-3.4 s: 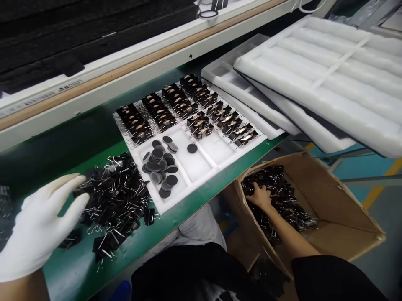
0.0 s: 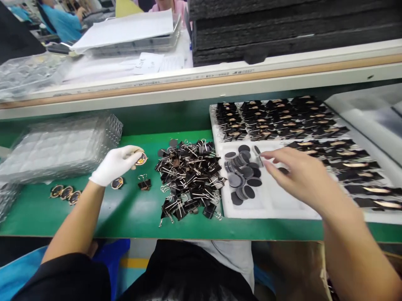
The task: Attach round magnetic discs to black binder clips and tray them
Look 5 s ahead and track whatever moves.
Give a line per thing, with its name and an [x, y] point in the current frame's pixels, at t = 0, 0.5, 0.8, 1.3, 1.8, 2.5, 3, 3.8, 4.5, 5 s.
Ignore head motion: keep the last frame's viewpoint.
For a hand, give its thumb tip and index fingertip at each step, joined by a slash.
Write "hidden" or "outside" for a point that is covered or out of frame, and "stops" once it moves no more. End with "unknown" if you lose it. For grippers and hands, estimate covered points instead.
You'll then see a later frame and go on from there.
rose-gold watch case: [141, 158] [188, 139] [192, 125] [202, 137] [221, 131] [231, 132] [207, 145] [226, 119] [218, 126] [245, 114]
round dark disc: hidden [230, 153] [214, 137] [204, 135] [222, 133] [232, 133] [207, 146] [227, 119] [219, 127] [249, 115]
black binder clip: hidden hidden hidden hidden hidden [200, 136] [203, 138] [209, 141] [211, 138] [245, 130]
left hand: [144, 155]/[144, 155] [189, 133]/[191, 127] [191, 125]/[193, 118] [208, 140]/[210, 127] [170, 157]/[165, 165] [203, 127]/[197, 135] unknown
right hand: [265, 161]/[258, 156] [228, 150]/[230, 155] [218, 126]/[212, 134] [210, 130]/[209, 130] [222, 131]/[217, 130] [231, 130]/[223, 131] [206, 150]/[204, 145] [228, 117]/[223, 119] [218, 125]/[212, 122] [245, 104]/[243, 117]

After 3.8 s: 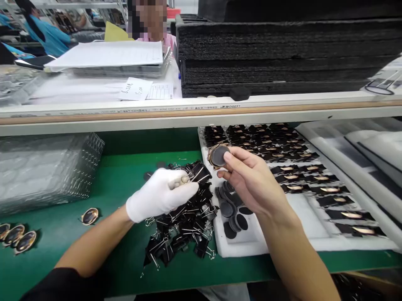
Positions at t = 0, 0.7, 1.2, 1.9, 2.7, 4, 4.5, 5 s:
rose-gold watch case: [219, 156] [210, 161] [237, 151] [209, 178] [208, 190] [233, 190] [232, 192] [223, 188]
round dark disc: [219, 156] [211, 162] [241, 152] [210, 179] [209, 193] [233, 192] [232, 193] [223, 191]
black binder clip: [201, 175] [202, 171] [238, 167] [220, 189] [224, 192] [244, 186] [246, 188] [242, 196]
black binder clip: hidden hidden hidden [174, 169] [196, 183] [218, 194] [218, 194] [211, 191]
left hand: [194, 185]/[178, 194] [198, 185]/[181, 195] [184, 177]/[173, 176] [176, 160]/[168, 172] [190, 194]/[169, 194] [211, 203]/[196, 212] [208, 200]/[205, 199] [204, 193]/[206, 181]
right hand: [220, 155]/[216, 154] [210, 160]/[204, 155] [237, 142]/[235, 152] [201, 179]/[197, 177] [201, 198]/[201, 200] [228, 198]/[229, 197] [227, 197]/[227, 197] [224, 207]/[218, 175]

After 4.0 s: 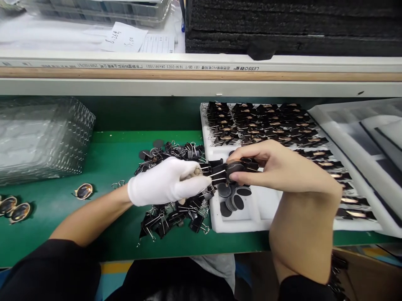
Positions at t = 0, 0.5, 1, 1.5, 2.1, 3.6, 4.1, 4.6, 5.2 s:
rose-gold watch case: [236, 170] [235, 171] [224, 167] [328, 180] [313, 182] hidden hidden hidden hidden
round dark disc: [236, 171] [235, 173] [224, 171] [325, 182] [312, 184] hidden hidden hidden hidden
black binder clip: [249, 166] [252, 168] [246, 176] [343, 185] [329, 184] hidden hidden hidden hidden
black binder clip: [218, 173] [218, 173] [211, 170] [305, 180] [294, 182] hidden hidden hidden hidden
rose-gold watch case: [84, 191] [84, 191] [84, 191] [84, 191] [84, 191] [84, 191] [87, 184] [91, 176] [178, 159]
round dark disc: hidden hidden hidden hidden hidden hidden hidden [231, 186] [183, 159]
left hand: [210, 182]/[193, 190] [208, 179]/[203, 178] [203, 172]/[205, 160] [198, 175]/[205, 155] [200, 185]/[206, 167] [148, 247]/[148, 229] [110, 207]/[101, 182] [105, 182]/[94, 160] [183, 167]/[187, 135]
right hand: [229, 178]/[230, 177] [229, 176]/[229, 176] [225, 186]/[221, 152] [315, 183]/[309, 180] [311, 183]/[304, 175] [244, 213]/[239, 197] unknown

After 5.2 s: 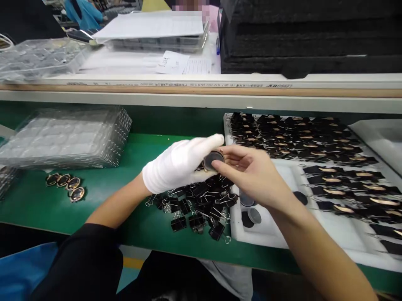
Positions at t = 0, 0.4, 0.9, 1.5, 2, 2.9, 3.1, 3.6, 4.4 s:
rose-gold watch case: [213, 159] [249, 138] [227, 156] [222, 167] [222, 167] [227, 142] [251, 134] [256, 134] [227, 156]
round dark disc: [214, 161] [252, 142] [229, 160] [226, 172] [225, 172] [229, 144] [256, 136] [261, 136] [227, 158]
black binder clip: hidden [200, 189] [212, 158] [213, 167] [212, 168] [218, 152] [247, 150] [261, 152] [233, 172]
black binder clip: hidden hidden hidden hidden hidden hidden hidden [214, 197] [212, 153]
left hand: [212, 168]/[220, 140] [200, 183]/[178, 182] [205, 148]/[188, 172] [211, 179]/[185, 177] [210, 180]/[186, 177] [211, 162]/[194, 172] [213, 168]/[190, 173] [217, 193]/[197, 191] [209, 167]/[191, 167]
right hand: [210, 163]/[209, 153] [248, 141]/[251, 134] [224, 162]/[219, 156] [219, 175]/[217, 170] [219, 177]/[219, 169] [227, 142]/[223, 141] [257, 129]/[250, 133] [259, 128]/[254, 133] [226, 155]/[218, 150]

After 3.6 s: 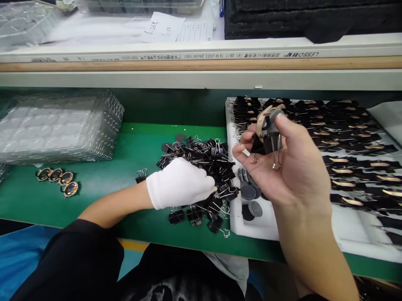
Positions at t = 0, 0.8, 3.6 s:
rose-gold watch case: [269, 120] [228, 151] hidden
round dark disc: [274, 122] [230, 152] hidden
black binder clip: [271, 142] [236, 169] hidden
black binder clip: [214, 192] [212, 144] hidden
left hand: [217, 188]/[194, 185] [208, 161]/[187, 161] [220, 157]/[220, 186]
right hand: [272, 111]/[264, 119] [228, 147]/[218, 141] unknown

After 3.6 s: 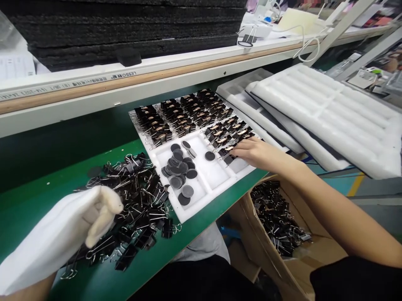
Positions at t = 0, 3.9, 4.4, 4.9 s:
rose-gold watch case: hidden [35, 283] [36, 277] [20, 294]
left hand: [103, 187]/[122, 211] [51, 288]/[18, 280] [52, 281]/[29, 267] [36, 280]/[32, 292]

